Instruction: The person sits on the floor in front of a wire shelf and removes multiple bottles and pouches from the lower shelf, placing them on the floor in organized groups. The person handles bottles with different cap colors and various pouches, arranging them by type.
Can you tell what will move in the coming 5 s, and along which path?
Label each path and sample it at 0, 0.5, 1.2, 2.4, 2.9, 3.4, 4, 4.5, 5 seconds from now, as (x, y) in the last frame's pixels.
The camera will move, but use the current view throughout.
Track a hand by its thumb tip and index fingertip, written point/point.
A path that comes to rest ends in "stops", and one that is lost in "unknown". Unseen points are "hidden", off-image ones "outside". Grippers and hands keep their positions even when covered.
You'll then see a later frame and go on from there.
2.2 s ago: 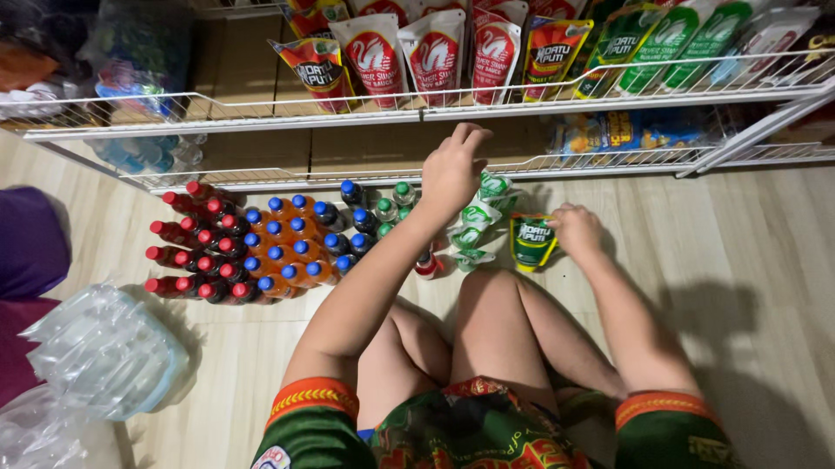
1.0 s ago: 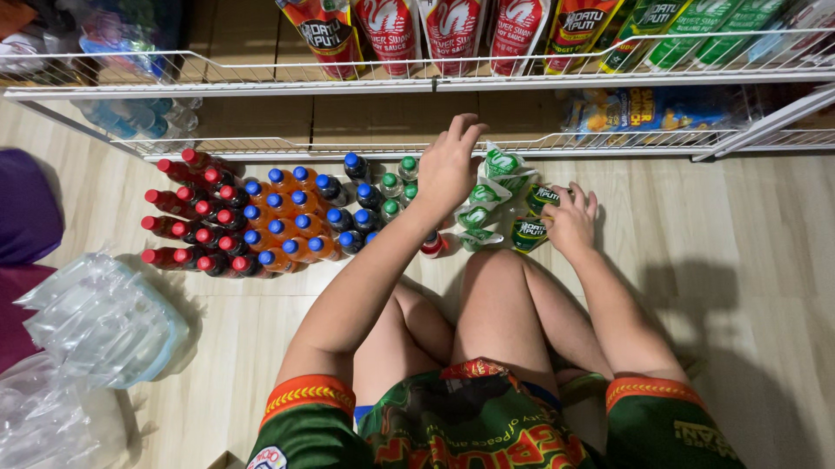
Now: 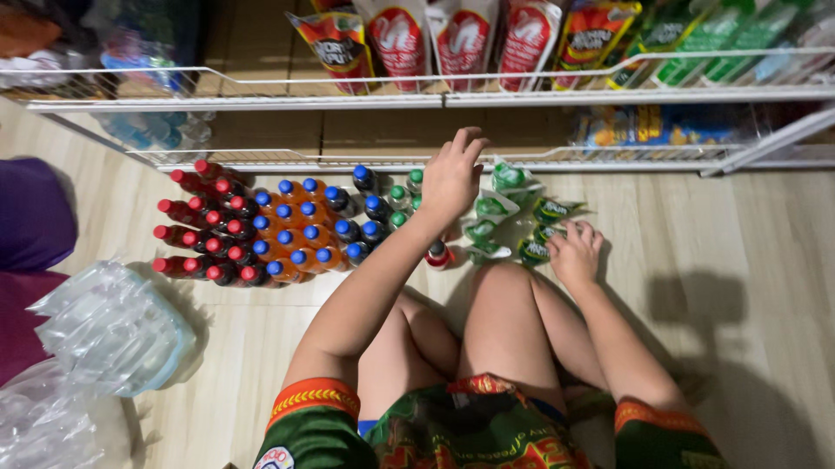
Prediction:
green and white Silver Swan pouch: hidden hidden outside (575, 170) (559, 182) (543, 183) stops
bunch of red and yellow Datu Puti pouches: (337, 48) (337, 48) (337, 48) (337, 48) (337, 48) (337, 48) (340, 32) (324, 22) (292, 48)
left hand: (478, 168)/(487, 143) outside outside (574, 143)/(583, 127) (477, 133)/(485, 111) (324, 19)/outside (333, 14)/outside outside (248, 2)/outside
right hand: (548, 247)/(551, 241) (511, 202)/(510, 194) (504, 166)/(501, 159) (591, 159)/(592, 160) (569, 170)/(570, 166) (566, 165)/(563, 149) (558, 162)/(553, 148) (542, 167)/(537, 155) (472, 108)/(474, 74)

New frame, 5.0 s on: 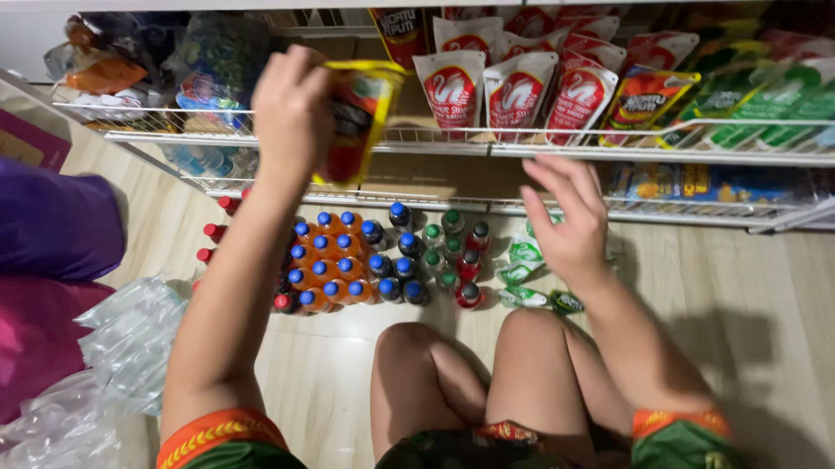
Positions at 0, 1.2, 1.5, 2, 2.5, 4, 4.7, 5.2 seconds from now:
bunch of red and yellow Datu Puti pouches: (352, 120) (649, 314) (632, 327) (641, 313) (635, 309) (660, 308) stops
red and yellow Datu Puti pouch: (401, 31) (401, 31) hidden hidden hidden (364, 45) (635, 265) (720, 262)
left hand: (322, 89)/(327, 82) (601, 256)/(618, 238) (580, 256)/(597, 237) (563, 255)/(577, 236) (551, 238)/(562, 225) outside (656, 227)/(647, 219) (634, 221)/(653, 201)
right hand: (527, 191)/(532, 163) (677, 307)/(678, 305) (654, 318)/(656, 312) (645, 331)/(648, 318) (643, 333)/(644, 331) (629, 288)/(627, 276) (670, 237)/(683, 226) (759, 250)/(762, 255)

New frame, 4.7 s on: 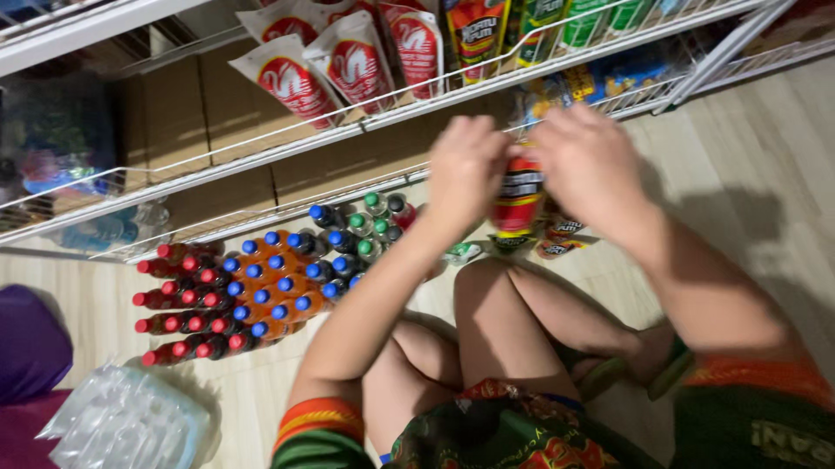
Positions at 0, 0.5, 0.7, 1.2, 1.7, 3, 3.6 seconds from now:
red and yellow Datu Puti pouch: (518, 193) (615, 156) (600, 156) (558, 172) (559, 164) hidden (569, 164)
red and white Silver Swan pouch: (290, 82) (290, 82) (290, 82) (290, 82) (290, 82) (373, 177) (651, 219)
left hand: (513, 152)/(502, 148) (503, 151)/(510, 127) (481, 156)/(486, 135) (440, 164)/(444, 144) (271, 85)/(253, 47) (357, 146)/(335, 150) (559, 174)/(547, 149)
right hand: (528, 157)/(534, 143) (638, 134)/(642, 137) (620, 136)/(621, 137) (573, 158)/(574, 158) (566, 165)/(569, 141) (456, 160)/(451, 91) (680, 204)/(684, 206)

